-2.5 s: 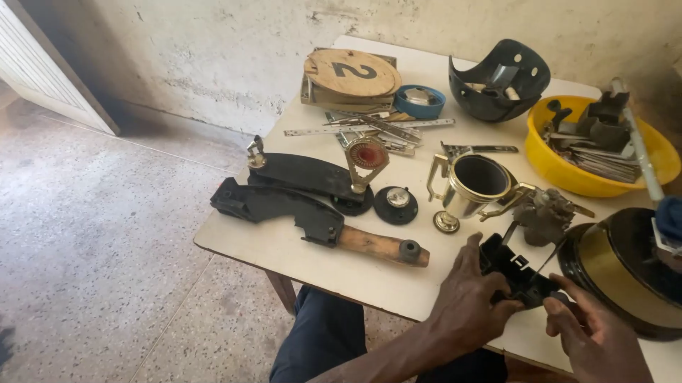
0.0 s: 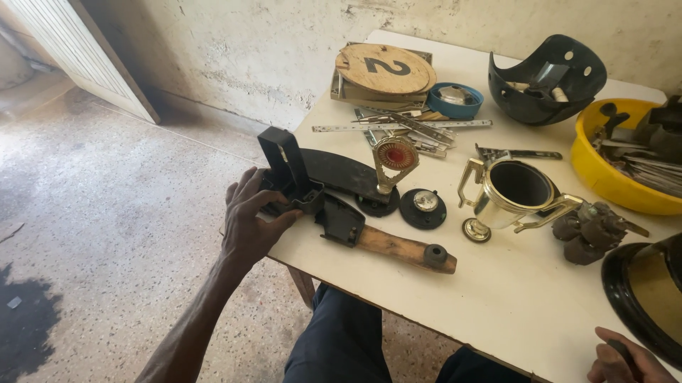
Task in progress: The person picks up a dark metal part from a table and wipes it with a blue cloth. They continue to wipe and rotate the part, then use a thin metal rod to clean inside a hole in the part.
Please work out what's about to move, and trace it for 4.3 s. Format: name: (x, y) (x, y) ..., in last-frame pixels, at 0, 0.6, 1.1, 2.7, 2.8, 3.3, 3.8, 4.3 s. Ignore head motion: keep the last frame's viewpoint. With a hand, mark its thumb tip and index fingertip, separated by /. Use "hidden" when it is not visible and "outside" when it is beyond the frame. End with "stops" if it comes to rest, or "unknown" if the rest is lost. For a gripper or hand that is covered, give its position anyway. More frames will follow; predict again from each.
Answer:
black plastic bracket housing: (290, 179) (283, 176) (302, 178) (294, 175) (295, 174) (306, 189) (298, 190) (292, 203)
left hand: (300, 216)/(285, 206) (296, 214)/(280, 200) (313, 218)/(298, 202) (313, 211)/(294, 205) (317, 214)/(292, 203) (329, 217)/(305, 217) (318, 203)/(288, 236) (318, 235)/(295, 213)
right hand: (600, 346)/(599, 332) (605, 340)/(620, 352) (598, 346)/(597, 334) (594, 345)/(596, 332) (595, 349)/(596, 333) (592, 347)/(594, 328) (606, 344)/(597, 329) (592, 344)/(589, 333)

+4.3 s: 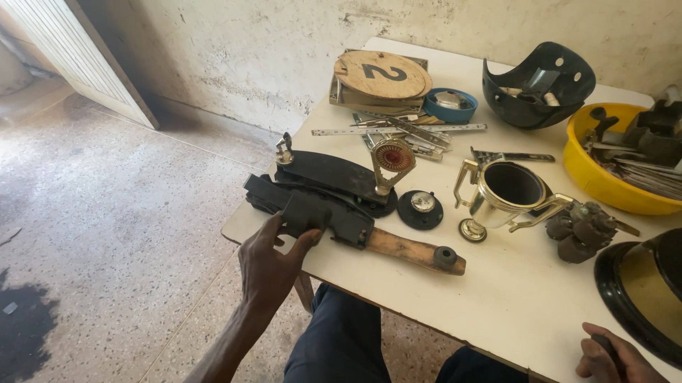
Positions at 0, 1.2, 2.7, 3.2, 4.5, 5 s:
black plastic bracket housing: (292, 204) (302, 204) (302, 202) (304, 196) stops
dusty dark gray metal cover: (660, 133) (660, 133) (660, 133) (660, 133) (660, 133) (660, 108)
thin metal rod with black knob: (608, 353) (610, 354) hidden (605, 354) (490, 359) (505, 347)
left hand: (317, 235)/(295, 214) (329, 230)/(320, 223) (301, 228)/(284, 219) (327, 238)/(253, 201) (540, 99)/(546, 98) (633, 121)/(632, 107)

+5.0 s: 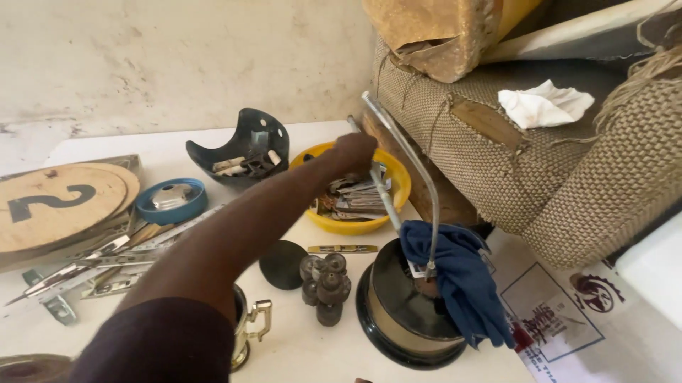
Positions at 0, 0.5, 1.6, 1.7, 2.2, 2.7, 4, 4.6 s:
dusty dark gray metal cover: (348, 196) (338, 179) outside outside outside outside outside outside
blue cloth: (460, 277) (460, 277) (460, 277) (460, 277) outside outside outside outside
thin metal rod with black knob: outside outside (450, 352) stops
left hand: (369, 170)/(365, 157) (340, 144)/(338, 146) outside/(327, 362) outside/(339, 370) outside outside outside outside

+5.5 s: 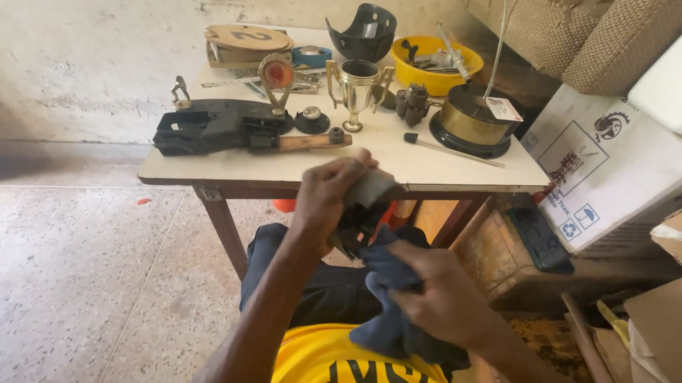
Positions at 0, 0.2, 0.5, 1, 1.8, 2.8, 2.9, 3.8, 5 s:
dusty dark gray metal cover: (365, 210) (371, 209) (395, 217) (387, 199) (389, 170) (379, 187) (373, 187) (351, 175) (360, 187)
blue cloth: (400, 298) (391, 288) (399, 285) (373, 290) (385, 285) (392, 232) (379, 243) (378, 255) (378, 281)
left hand: (363, 155)/(378, 171) (368, 149)/(380, 169) (406, 175)/(407, 197) (396, 160)/(401, 175) (389, 133)/(393, 128) (369, 154)/(378, 147) (362, 158)/(370, 147) (323, 144)/(344, 139) (358, 172)/(354, 150)
right hand: (376, 290)/(361, 265) (395, 264)/(393, 239) (373, 269)/(372, 237) (345, 281)/(341, 245) (384, 249)/(375, 248) (354, 240)/(365, 202) (350, 241)/(368, 221) (387, 247)/(390, 217) (393, 236)/(383, 228)

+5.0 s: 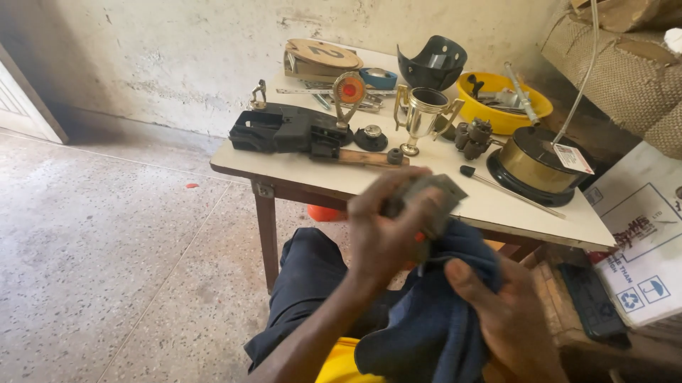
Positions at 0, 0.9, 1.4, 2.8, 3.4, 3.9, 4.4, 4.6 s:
dusty dark gray metal cover: (428, 211) (412, 195) (415, 213) (415, 211) (433, 228) (437, 223) (446, 248) (435, 242)
blue cloth: (432, 309) (420, 310) (418, 316) (440, 272) (456, 267) (463, 258) (495, 262) (488, 238)
left hand: (431, 196)/(428, 174) (439, 205)/(375, 150) (408, 186)/(402, 163) (401, 178)/(424, 187) (434, 216)/(435, 185) (446, 226)/(445, 195) (430, 215)/(456, 194) (430, 209)/(452, 192)
right hand: (451, 266)/(438, 256) (424, 275)/(412, 249) (429, 295)/(434, 241) (447, 265)/(470, 211) (472, 235)/(473, 226) (453, 254)/(469, 238) (566, 218)/(515, 250) (470, 249)/(481, 219)

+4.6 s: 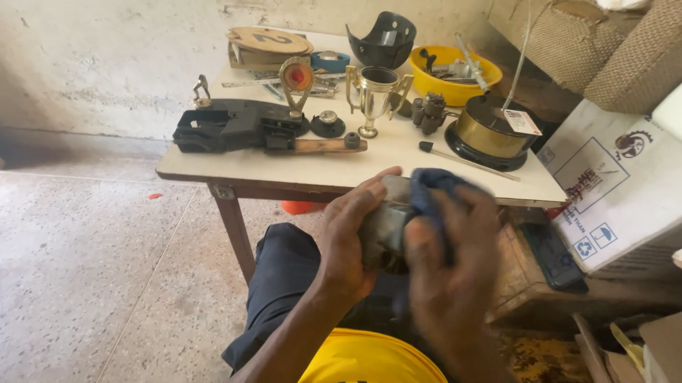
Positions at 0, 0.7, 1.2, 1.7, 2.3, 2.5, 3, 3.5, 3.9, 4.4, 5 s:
dusty dark gray metal cover: (389, 223) (379, 209) (389, 232) (352, 204) (376, 249) (378, 245) (379, 258) (378, 275) (390, 268) hidden hidden
blue cloth: (437, 213) (411, 264) (407, 292) (387, 252) (431, 236) (472, 192) (407, 261) (401, 254) (477, 241) (403, 256) (392, 236)
left hand: (379, 191)/(402, 171) (353, 184)/(362, 160) (364, 191)/(397, 192) (373, 194)/(382, 212) (335, 215)/(393, 209) (334, 210)/(396, 208) (353, 206)/(406, 223) (369, 212)/(403, 245) (357, 206)/(412, 215) (377, 219)/(412, 244) (389, 198)/(367, 233)
right hand: (420, 226)/(430, 194) (392, 229)/(411, 196) (415, 234)/(412, 238) (367, 267)/(396, 209) (429, 182)/(439, 198) (475, 184)/(496, 183) (410, 254)/(411, 236) (398, 277)/(400, 248) (521, 210)/(511, 213) (395, 278)/(408, 254) (416, 211)/(398, 188)

